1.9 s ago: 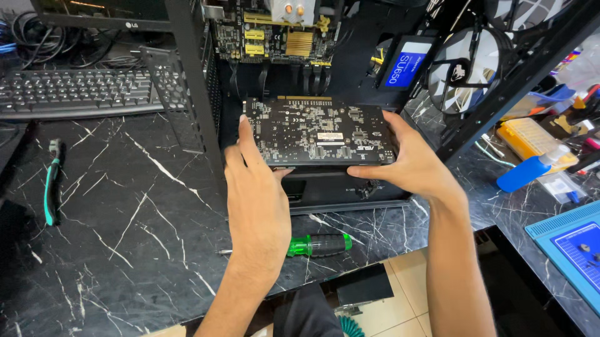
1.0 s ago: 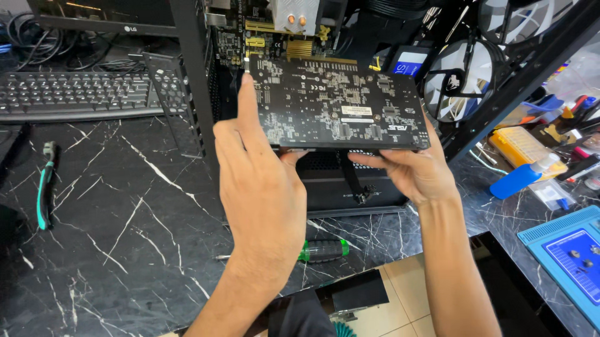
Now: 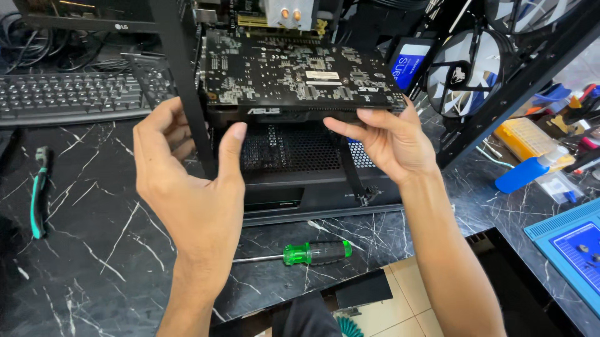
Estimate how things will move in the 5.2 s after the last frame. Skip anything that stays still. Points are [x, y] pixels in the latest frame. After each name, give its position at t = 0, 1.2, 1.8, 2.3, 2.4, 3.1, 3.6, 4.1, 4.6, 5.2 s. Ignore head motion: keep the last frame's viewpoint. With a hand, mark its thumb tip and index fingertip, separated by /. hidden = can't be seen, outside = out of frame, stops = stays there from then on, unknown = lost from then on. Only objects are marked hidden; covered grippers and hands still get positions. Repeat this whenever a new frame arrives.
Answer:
black ASUS graphics card: [300, 79] [294, 65] [294, 63] [296, 62] [296, 63] [298, 64] [297, 62] [296, 64] stops
left hand: [236, 129]/[186, 106] [226, 111]/[181, 91] [220, 107]/[183, 88] [225, 104]/[187, 90] [229, 100]/[194, 93] [231, 99]/[188, 92] [235, 96]/[185, 89] [230, 100]/[182, 92] [232, 98]/[180, 93] [227, 100]/[185, 94]
right hand: [360, 121]/[368, 80] [354, 104]/[367, 64] [352, 102]/[362, 61] [353, 99]/[362, 74] [353, 99]/[359, 67] [353, 101]/[352, 64] [353, 99]/[352, 65] [353, 103]/[355, 63] [353, 102]/[356, 63] [353, 105]/[356, 68]

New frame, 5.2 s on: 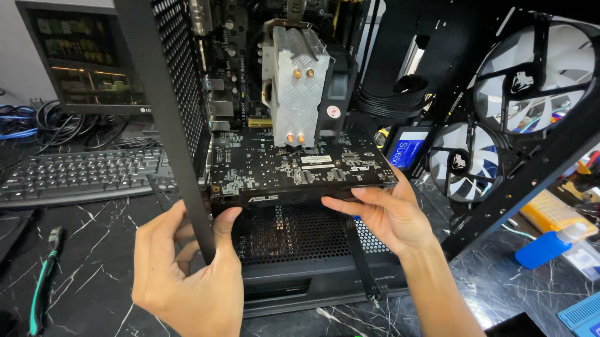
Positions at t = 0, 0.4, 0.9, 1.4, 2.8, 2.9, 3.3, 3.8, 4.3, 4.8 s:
left hand: [233, 206]/[193, 206] [225, 204]/[191, 203] [223, 204]/[184, 204] [223, 204]/[181, 198] [224, 202]/[200, 204] [226, 199]/[200, 205] [224, 199]/[202, 205] [226, 199]/[196, 204] [236, 199]/[201, 205] [238, 201]/[205, 245]
right hand: [356, 197]/[357, 157] [354, 199]/[356, 155] [354, 201]/[356, 154] [353, 199]/[357, 155] [350, 201]/[354, 156] [351, 201]/[361, 157] [350, 199]/[359, 156] [355, 194]/[362, 138] [361, 185]/[368, 135] [362, 181]/[352, 158]

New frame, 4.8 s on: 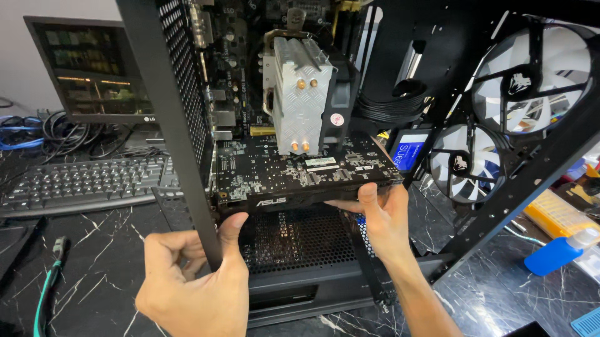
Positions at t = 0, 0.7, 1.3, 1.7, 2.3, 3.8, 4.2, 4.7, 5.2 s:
left hand: [239, 212]/[206, 257] [234, 212]/[203, 270] [240, 214]/[204, 270] [231, 210]/[204, 273] [236, 211]/[202, 273] [235, 211]/[210, 268] [236, 212]/[205, 271] [234, 212]/[205, 270] [235, 211]/[212, 248]
right hand: [365, 190]/[354, 166] [359, 191]/[358, 161] [366, 187]/[356, 171] [358, 191]/[353, 168] [362, 189]/[352, 169] [356, 195]/[379, 138] stops

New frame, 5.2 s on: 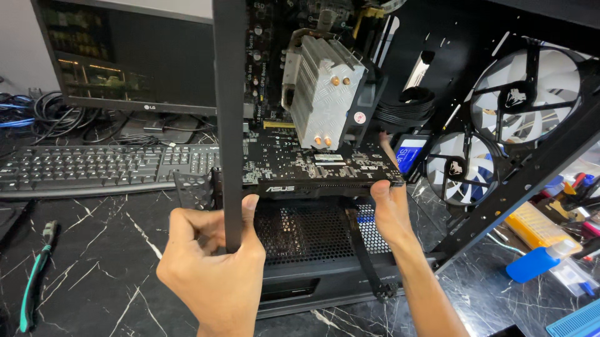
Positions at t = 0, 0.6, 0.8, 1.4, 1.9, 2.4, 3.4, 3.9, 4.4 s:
black perforated slot cover bracket: [194, 191] [194, 191] [194, 191] [194, 191] [194, 191] [194, 191] [194, 191] [198, 211] [204, 214]
left hand: [252, 198]/[228, 233] [250, 195]/[237, 204] [251, 196]/[241, 206] [257, 199]/[239, 216] [253, 200]/[240, 223] [253, 198]/[246, 236] [257, 201]/[239, 219] [183, 217]/[174, 189] [212, 235]/[187, 206]
right hand: [384, 190]/[385, 143] [382, 186]/[366, 155] [383, 185]/[369, 152] [384, 185]/[367, 152] [381, 187]/[367, 156] [381, 186]/[377, 144] stops

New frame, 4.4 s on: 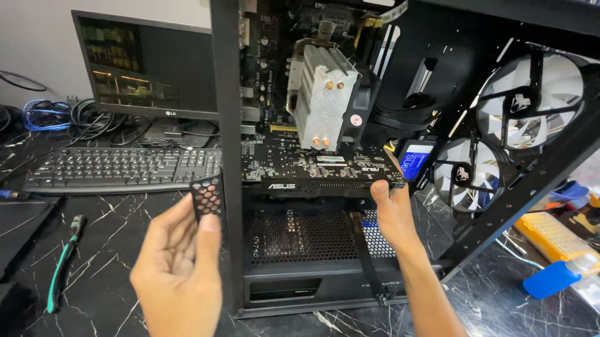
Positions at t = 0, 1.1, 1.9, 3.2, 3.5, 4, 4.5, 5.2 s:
black ASUS graphics card: [316, 166] [330, 170] [351, 168] stops
black perforated slot cover bracket: [208, 208] [227, 226] [226, 217] [229, 200] [227, 200] [240, 198] [240, 194] [221, 201]
left hand: [215, 227]/[194, 200] [248, 239]/[223, 218] [228, 222]/[220, 209] [227, 220]/[217, 186] [222, 217]/[214, 188] [229, 202]/[229, 183] [229, 201]/[242, 182] [226, 230]/[224, 200]
right hand: [381, 188]/[378, 151] [388, 191]/[387, 160] [395, 178]/[390, 160] [394, 182]/[382, 160] [398, 193]/[378, 164] stops

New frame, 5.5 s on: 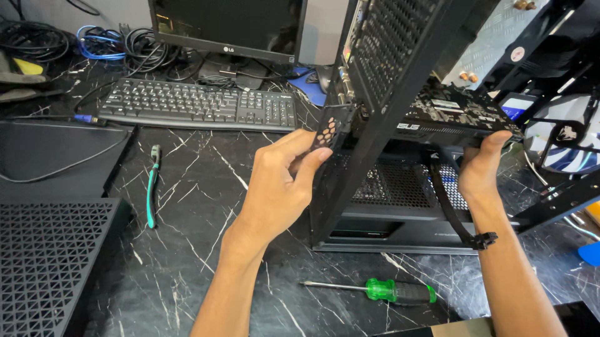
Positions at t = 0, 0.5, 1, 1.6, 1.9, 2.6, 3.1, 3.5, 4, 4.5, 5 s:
black ASUS graphics card: [445, 113] [445, 113] [445, 115] [446, 113] [448, 114] [447, 112] [445, 113] [443, 112] [447, 118] [468, 135] [484, 144]
black perforated slot cover bracket: [330, 134] [326, 134] [332, 138] [341, 139] [345, 145] [342, 141] [346, 139] [346, 136] [351, 128] stops
left hand: [323, 152]/[305, 177] [320, 151]/[315, 167] [322, 159]/[304, 191] [321, 185]/[329, 154] [334, 187]/[328, 159] [328, 186]/[321, 179] [324, 185]/[336, 140] [334, 148]/[331, 147] [336, 142]/[345, 117] [351, 117]/[345, 113] [343, 112]/[341, 115]
right hand: [508, 142]/[469, 112] [508, 142]/[467, 114] [507, 143]/[474, 109] [506, 142]/[470, 106] [506, 144]/[475, 105] [504, 143]/[471, 108] [504, 142]/[466, 108] [502, 140]/[463, 108] [502, 143]/[468, 111] [498, 148]/[470, 116] [504, 160]/[472, 126]

